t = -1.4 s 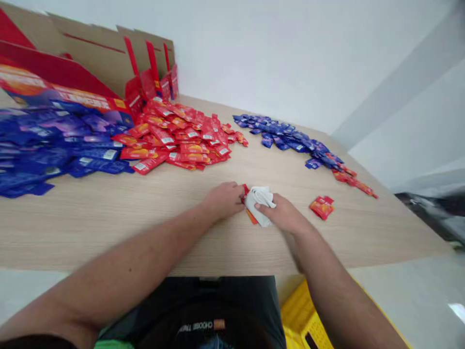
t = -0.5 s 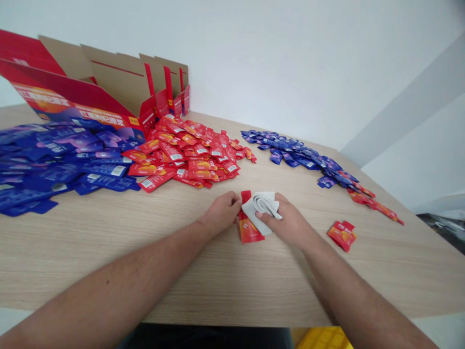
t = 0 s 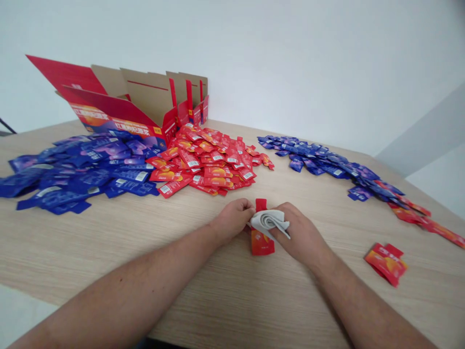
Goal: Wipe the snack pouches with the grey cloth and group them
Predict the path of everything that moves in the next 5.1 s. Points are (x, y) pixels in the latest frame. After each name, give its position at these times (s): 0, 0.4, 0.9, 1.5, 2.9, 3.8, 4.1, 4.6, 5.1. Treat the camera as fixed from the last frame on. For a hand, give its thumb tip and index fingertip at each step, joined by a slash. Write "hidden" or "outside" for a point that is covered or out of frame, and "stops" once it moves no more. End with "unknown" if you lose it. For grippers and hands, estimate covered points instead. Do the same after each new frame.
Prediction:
grey cloth: (269, 222) (266, 231) (270, 220) (268, 222) (275, 212) (241, 256) (287, 201) (265, 225) (272, 215)
red snack pouch: (262, 238) (257, 244) (256, 241) (253, 243) (254, 243) (253, 221) (257, 234) (244, 224) (257, 218)
left hand: (256, 212)/(253, 213) (258, 215)/(253, 215) (259, 216)/(252, 217) (259, 216)/(253, 216) (262, 219)/(256, 218) (252, 209)/(249, 209) (259, 211)/(255, 211) (259, 207)/(249, 207) (262, 210)/(263, 215)
right hand: (270, 227)/(267, 222) (267, 233)/(263, 228) (270, 227)/(267, 221) (270, 226)/(267, 222) (274, 217)/(276, 215) (253, 259)/(247, 247) (285, 204)/(286, 198) (261, 229)/(259, 227) (270, 219)/(268, 213)

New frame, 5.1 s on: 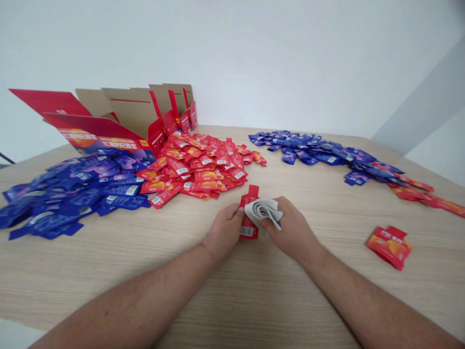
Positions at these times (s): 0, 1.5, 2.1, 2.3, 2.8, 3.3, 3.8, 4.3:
grey cloth: (264, 212) (257, 221) (249, 231) (245, 238) (270, 205) (252, 229) (274, 201) (270, 206)
red snack pouch: (248, 218) (252, 211) (251, 206) (249, 207) (260, 232) (249, 205) (230, 194) (185, 123)
left hand: (252, 209)/(254, 214) (255, 216)/(247, 215) (248, 210)/(241, 213) (247, 210)/(241, 212) (258, 222)/(250, 221) (249, 211)/(241, 211) (226, 186)/(218, 191) (179, 131)/(179, 133)
right hand: (262, 217)/(260, 211) (257, 226)/(260, 221) (254, 238)/(249, 227) (254, 237)/(249, 225) (267, 210)/(268, 204) (253, 238)/(254, 231) (274, 205)/(274, 204) (270, 209)/(270, 208)

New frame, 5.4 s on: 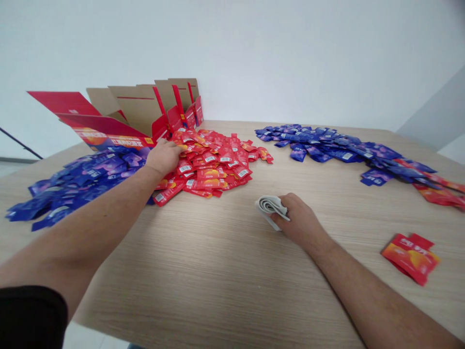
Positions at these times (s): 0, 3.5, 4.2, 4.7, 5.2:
grey cloth: (271, 208) hidden (257, 229) stops
red snack pouch: hidden (433, 215) (401, 229) (391, 232) (391, 232)
bunch of red snack pouches: hidden (432, 195) (432, 195) (432, 195) (420, 198)
right hand: (273, 211)/(272, 208) (427, 201)/(434, 198) (394, 209)/(390, 204) outside unknown

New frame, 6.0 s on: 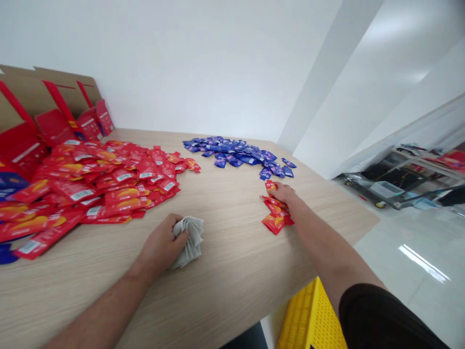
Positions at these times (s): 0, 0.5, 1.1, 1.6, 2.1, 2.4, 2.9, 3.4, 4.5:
grey cloth: (189, 239) (190, 237) (191, 238) (192, 238) (187, 233) (180, 228) (186, 225) (195, 217) (231, 182)
red snack pouch: (275, 222) (259, 226) (246, 234) (234, 229) (228, 227) stops
bunch of red snack pouches: (273, 189) (246, 198) (223, 199) stops
left hand: (187, 229)/(186, 226) (187, 230)/(186, 225) (187, 231)/(187, 223) (186, 233)/(186, 225) (182, 226)/(181, 221) (176, 216)/(172, 212) (181, 223)/(178, 216) (186, 229)/(177, 214) (212, 221)/(216, 219)
right hand: (268, 190)/(276, 183) (243, 199)/(249, 188) (268, 217)/(273, 202) (241, 221)/(243, 206) (234, 198)/(233, 187) (180, 226)/(187, 198) (188, 228)/(185, 208) (193, 211)/(196, 209) (231, 177)/(227, 174)

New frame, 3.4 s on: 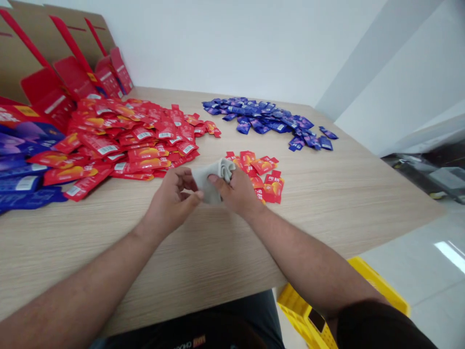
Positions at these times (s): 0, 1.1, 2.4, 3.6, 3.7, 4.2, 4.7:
grey cloth: (213, 180) (255, 147) (211, 194) (204, 187) (206, 185) (210, 195) (203, 211)
red snack pouch: hidden (244, 183) (195, 207) (200, 214) (200, 213) (197, 209) (190, 222)
left hand: (203, 192)/(194, 175) (231, 188)/(234, 186) (191, 185)/(188, 192) (192, 187)/(188, 193) (192, 186)/(191, 190) (193, 187)/(194, 190) (197, 190)/(189, 200)
right hand: (211, 173)/(214, 172) (256, 139)/(251, 138) (204, 190)/(209, 190) (219, 194)/(197, 182) (221, 193)/(197, 185) (198, 198)/(210, 167) (196, 212)/(201, 203)

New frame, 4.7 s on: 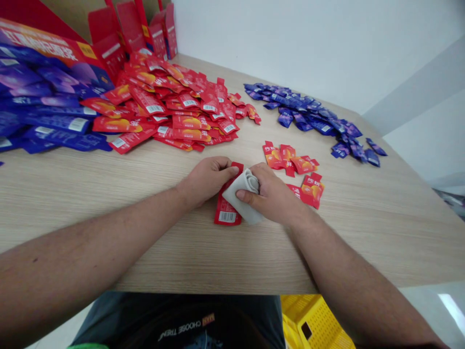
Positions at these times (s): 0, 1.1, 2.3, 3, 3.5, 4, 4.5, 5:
grey cloth: (243, 194) (259, 175) (240, 184) (263, 173) (250, 178) (255, 176) (257, 174) (243, 191)
red snack pouch: (227, 202) (231, 199) (235, 177) (231, 169) (235, 173) (238, 190) (241, 188) (237, 161)
left hand: (241, 171)/(230, 179) (238, 182)/(230, 182) (235, 169)/(227, 168) (231, 159)/(227, 161) (236, 158)/(236, 166) (244, 174)/(236, 177) (248, 173)/(235, 175) (232, 161)/(225, 160)
right hand: (236, 193)/(241, 186) (253, 167)/(262, 166) (228, 187)/(236, 181) (258, 163)/(262, 164) (246, 168)/(255, 173) (250, 168)/(260, 171) (250, 169)/(258, 170) (238, 195)/(243, 185)

